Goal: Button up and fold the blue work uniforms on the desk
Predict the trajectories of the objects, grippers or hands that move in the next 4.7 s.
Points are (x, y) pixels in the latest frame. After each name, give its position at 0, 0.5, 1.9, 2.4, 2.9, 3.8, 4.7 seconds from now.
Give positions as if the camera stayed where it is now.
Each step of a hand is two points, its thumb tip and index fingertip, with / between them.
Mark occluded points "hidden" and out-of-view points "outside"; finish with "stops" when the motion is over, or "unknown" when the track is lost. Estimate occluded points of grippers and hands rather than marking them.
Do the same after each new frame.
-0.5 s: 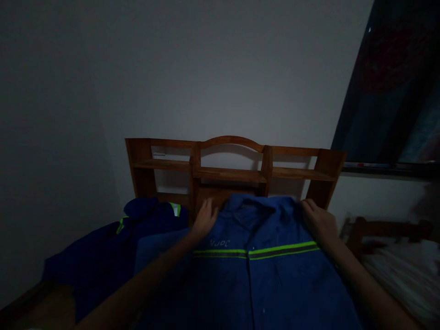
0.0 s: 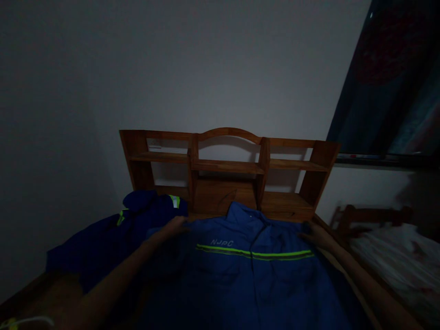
lighter blue work shirt with neon chest stripe: (251, 280) (235, 269) (232, 265) (231, 269) stops
left hand: (193, 229)/(191, 226) (172, 199)/(176, 194) (212, 215)/(212, 211) (211, 217)/(212, 212) (217, 219)/(215, 221) (211, 212)/(213, 217) (211, 213)/(214, 212)
right hand: (301, 233)/(302, 225) (301, 212)/(299, 209) (249, 217)/(248, 208) (245, 216)/(242, 211) (250, 213)/(248, 211) stops

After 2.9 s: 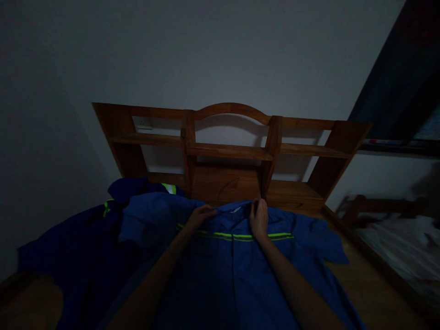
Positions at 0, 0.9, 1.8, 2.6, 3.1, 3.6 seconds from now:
left hand: (216, 211)/(214, 213) (210, 204)/(212, 209) (210, 205)/(214, 204) (218, 210)/(213, 199) (217, 209)/(215, 206) (208, 207)/(208, 205)
right hand: (254, 205)/(252, 203) (253, 204)/(252, 203) (254, 204)/(252, 203) (254, 204)/(253, 203) (253, 205)/(251, 204) (262, 206)/(264, 200)

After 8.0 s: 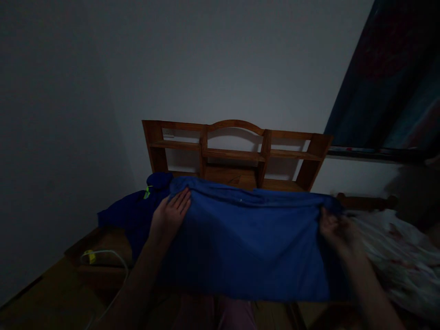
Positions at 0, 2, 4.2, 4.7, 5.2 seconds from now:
lighter blue work shirt with neon chest stripe: (249, 246) (238, 239) (286, 250) (284, 258) (267, 174)
right hand: (326, 212)/(320, 205) (274, 261)/(269, 241) unknown

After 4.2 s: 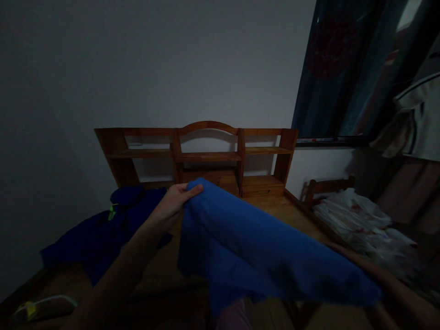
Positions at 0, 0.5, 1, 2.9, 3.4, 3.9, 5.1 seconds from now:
lighter blue work shirt with neon chest stripe: (261, 249) (256, 261) (227, 177) hidden (215, 263) (213, 264) (216, 262)
left hand: (201, 188)/(202, 193) (187, 179)/(190, 182) (116, 127)/(128, 128) unknown

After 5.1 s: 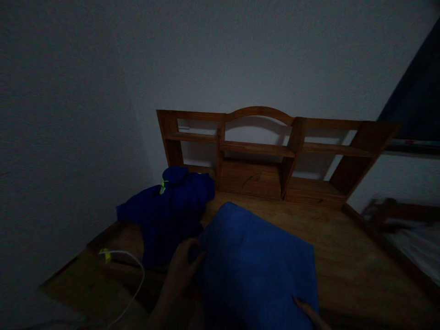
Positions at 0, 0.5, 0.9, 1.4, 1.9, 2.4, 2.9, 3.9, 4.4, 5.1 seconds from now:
left hand: (202, 251)/(200, 245) (202, 252)/(203, 248) (201, 257)/(200, 251) (203, 258)/(203, 254) (204, 261)/(204, 255) (205, 258)/(203, 253) (202, 260)/(202, 253) (200, 248)/(202, 244) (199, 248)/(202, 244) (203, 248)/(203, 244)

